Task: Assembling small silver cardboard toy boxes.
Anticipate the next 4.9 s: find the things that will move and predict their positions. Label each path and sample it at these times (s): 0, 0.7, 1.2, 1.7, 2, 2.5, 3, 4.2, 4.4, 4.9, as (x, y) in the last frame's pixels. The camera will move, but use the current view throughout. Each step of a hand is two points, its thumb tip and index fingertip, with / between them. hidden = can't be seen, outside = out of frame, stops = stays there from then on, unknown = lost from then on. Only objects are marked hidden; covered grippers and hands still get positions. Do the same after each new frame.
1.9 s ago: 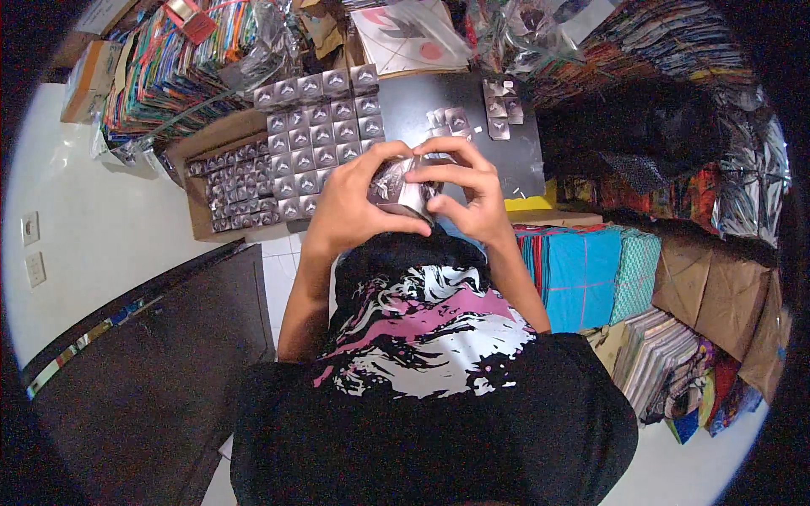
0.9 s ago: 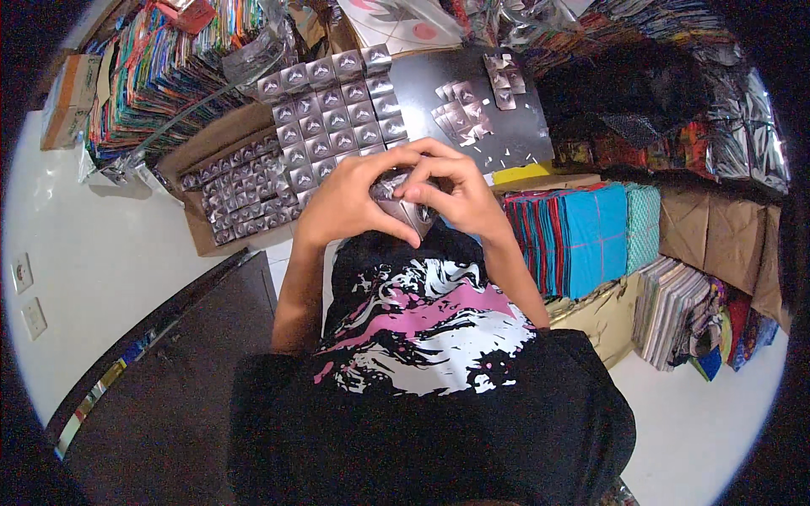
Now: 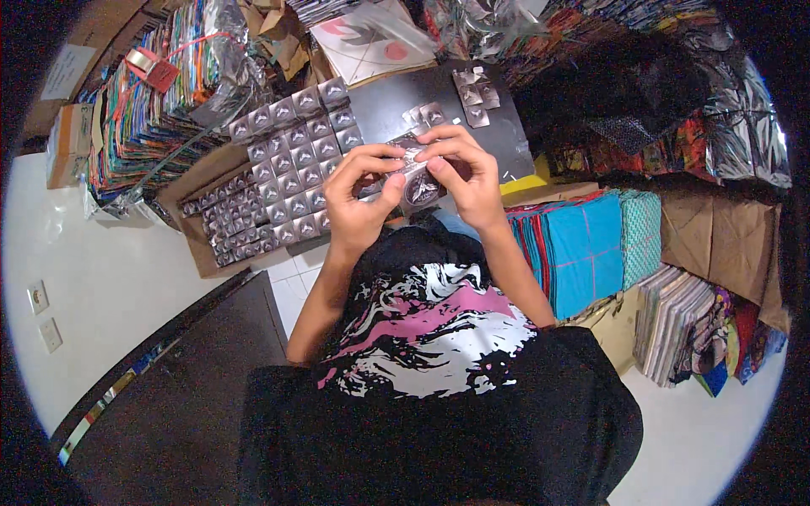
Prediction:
small silver cardboard box: (413, 175) (412, 173) (361, 172) (370, 145) (358, 120) (333, 114) stops
stack of flat silver box blanks: (425, 119) (425, 119) (425, 119) (425, 119) (425, 119) (425, 119) (425, 119) (425, 136) (432, 136) (438, 128)
left hand: (402, 177)/(395, 162) (414, 173)/(396, 156) (375, 196)/(345, 162) (313, 136)/(304, 88) (344, 73)/(347, 68) (322, 92)/(325, 78) (298, 128)/(296, 99) (391, 178)/(386, 172) (422, 166)/(413, 159) (463, 153)/(426, 120)
right hand: (426, 163)/(419, 156) (432, 183)/(415, 147) (383, 209)/(361, 144) (374, 162)/(371, 123) (358, 136)/(364, 103) (345, 134)/(351, 86) (331, 118)/(310, 92) (431, 167)/(447, 126) (439, 163)/(454, 126) (468, 171)/(451, 126)

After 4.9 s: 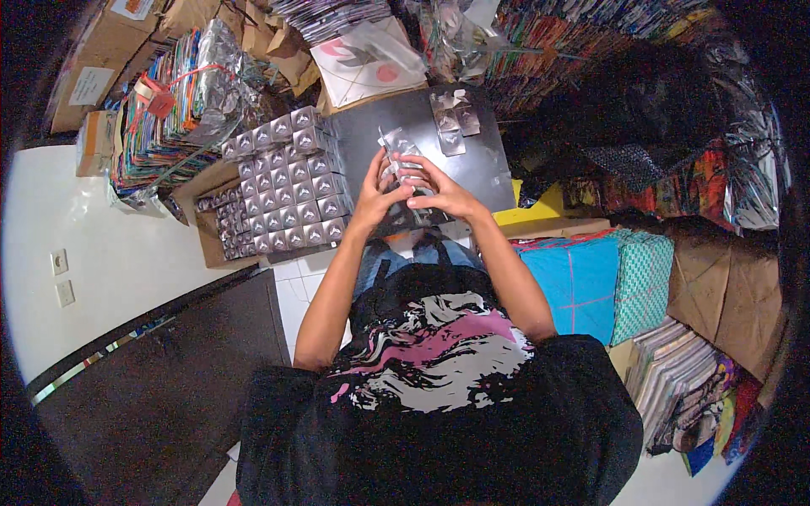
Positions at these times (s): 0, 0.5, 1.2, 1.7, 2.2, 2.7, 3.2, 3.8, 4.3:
small silver cardboard box: hidden (391, 204) (347, 198) (259, 219) (255, 216) (271, 226) (326, 177) (352, 185) (357, 209)
stack of flat silver box blanks: (400, 157) (416, 173) (403, 154) stops
left hand: (408, 186)/(383, 150) (381, 200)/(390, 164) (367, 227)/(355, 180) (282, 242)/(234, 200) (264, 239)/(255, 202) (261, 200)/(280, 188) (335, 223)/(271, 155) (368, 209)/(326, 149) (374, 231)/(336, 188)
right hand: (407, 206)/(401, 157) (439, 202)/(428, 159) (356, 249)/(349, 187) (273, 250)/(279, 209) (271, 239)/(282, 209) (273, 268)/(262, 221) (340, 192)/(349, 163) (361, 211)/(353, 163) (355, 217)/(354, 194)

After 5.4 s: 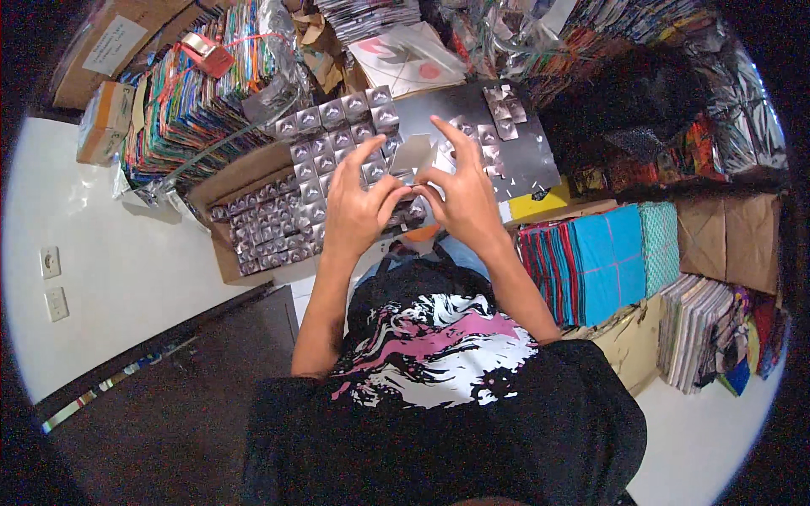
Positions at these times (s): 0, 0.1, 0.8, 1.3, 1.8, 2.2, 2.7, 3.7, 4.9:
small silver cardboard box: (410, 183) (409, 179) (405, 203) (453, 166) (505, 130) (517, 125) (526, 138) (439, 203) (404, 191)
left hand: (408, 192)/(394, 183) (406, 199)/(393, 172) (419, 232)/(393, 170) (463, 193)/(439, 133) (508, 153)/(493, 130) (516, 146)/(506, 123) (518, 162)/(503, 126) (449, 230)/(435, 178) (411, 215)/(408, 166)
right hand: (421, 189)/(424, 179) (416, 189)/(420, 180) (420, 195)/(420, 175) (470, 182)/(468, 156) (517, 147)/(515, 131) (529, 144)/(528, 137) (546, 123)/(539, 115) (454, 190)/(461, 177) (434, 200)/(430, 182)

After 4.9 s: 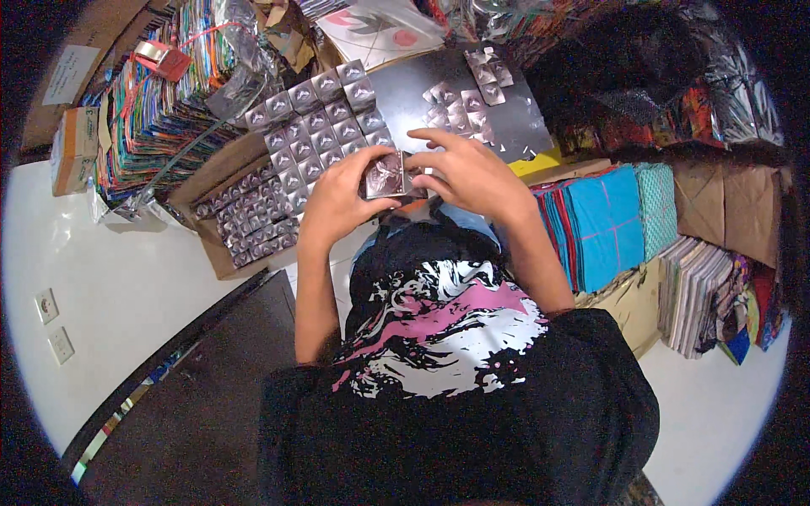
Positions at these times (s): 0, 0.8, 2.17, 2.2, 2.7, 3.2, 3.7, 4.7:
small silver cardboard box: (385, 176) (471, 114) (421, 158) (417, 159) (389, 178) (378, 190) (397, 175) (500, 129)
left hand: (396, 201)/(387, 148) (480, 140)/(447, 93) (426, 177)/(409, 136) (421, 178)/(405, 137) (386, 202)/(371, 160) (375, 213)/(353, 177) (398, 196)/(381, 152) (510, 146)/(497, 104)
right hand: (419, 182)/(413, 164) (510, 125)/(512, 102) (430, 148)/(432, 134) (426, 149)/(428, 134) (399, 168)/(406, 161) (391, 185)/(393, 177) (419, 173)/(415, 161) (521, 118)/(517, 105)

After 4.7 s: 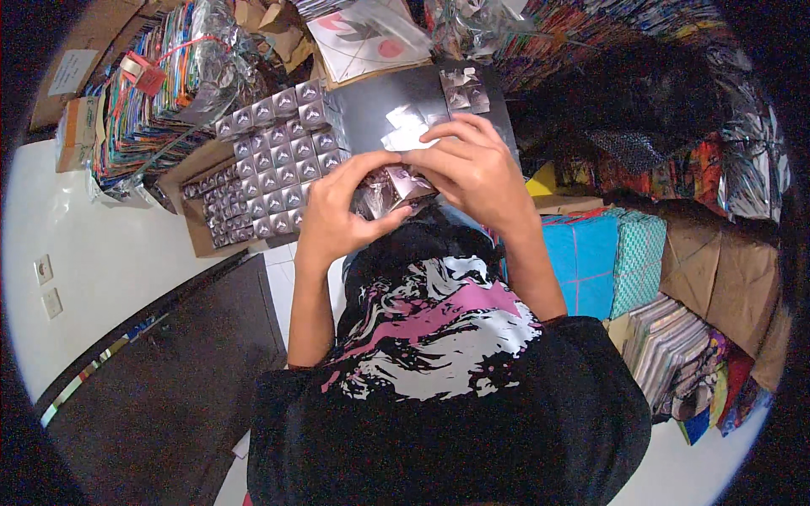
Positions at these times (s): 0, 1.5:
small silver cardboard box: (392, 188) (289, 198)
left hand: (405, 206)/(393, 160) (269, 194)/(273, 169)
right hand: (425, 174)/(418, 161) (317, 221)/(308, 212)

